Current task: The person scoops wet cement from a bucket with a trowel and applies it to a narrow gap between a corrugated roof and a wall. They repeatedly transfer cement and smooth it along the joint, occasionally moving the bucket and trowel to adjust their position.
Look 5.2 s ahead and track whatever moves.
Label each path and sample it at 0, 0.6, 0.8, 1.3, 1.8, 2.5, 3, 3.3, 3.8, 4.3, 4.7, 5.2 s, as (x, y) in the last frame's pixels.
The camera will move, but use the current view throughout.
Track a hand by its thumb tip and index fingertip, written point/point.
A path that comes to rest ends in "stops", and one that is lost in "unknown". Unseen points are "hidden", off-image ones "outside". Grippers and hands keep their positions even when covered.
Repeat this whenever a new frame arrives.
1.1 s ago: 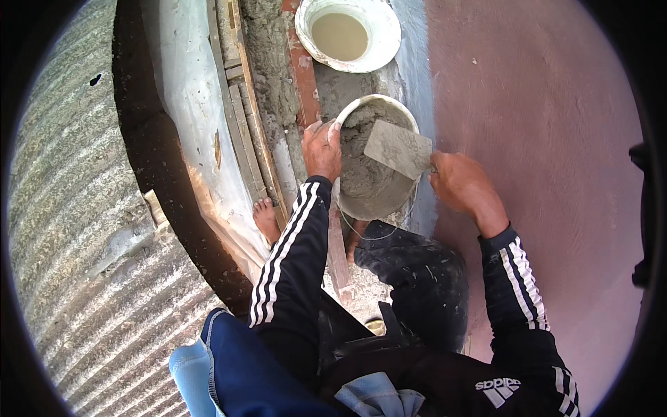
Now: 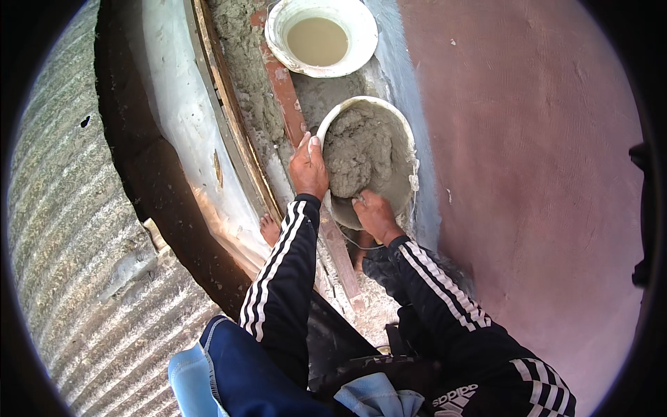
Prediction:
metal trowel with wooden handle: (356, 190) (371, 166) (306, 115) (255, 24) (237, 29) (229, 9) (227, 19) (210, 12) (235, 47) (410, 162) (385, 174) (355, 188)
left hand: (314, 139)/(310, 133) (302, 160)/(286, 143) (314, 170)/(302, 148) (321, 171)/(306, 148) (321, 173)/(306, 151) (321, 176)/(306, 154) (322, 176)/(307, 153) (321, 175)/(308, 152) (320, 171)/(305, 150) (310, 164)/(301, 145) (330, 171)/(321, 144) (328, 176)/(319, 147)
right hand: (355, 199)/(362, 199) (378, 190)/(383, 191) (315, 125)/(315, 135) (274, 16)/(271, 32) (238, 21)/(237, 32) (230, 12)/(224, 23) (229, 12)/(228, 24) (215, 2)/(213, 14) (241, 36)/(237, 52) (423, 182)/(426, 179) (396, 189)/(395, 185) (348, 190)/(353, 193)

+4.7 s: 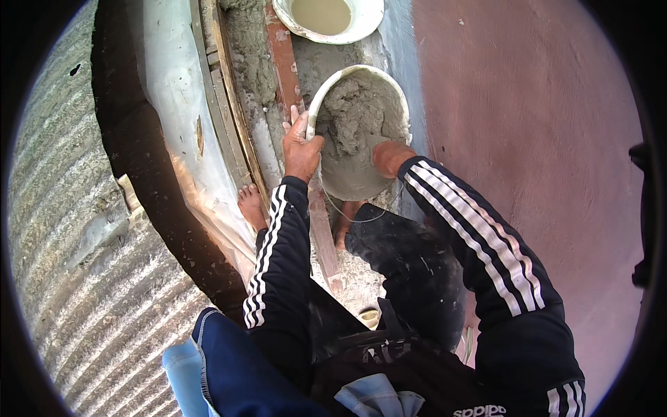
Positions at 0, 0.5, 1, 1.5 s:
metal trowel with wooden handle: (373, 149) (343, 160) (347, 150) (349, 151)
right hand: (383, 165)/(382, 162) (335, 161)/(339, 165) (339, 157)/(345, 162) (341, 163)/(343, 167)

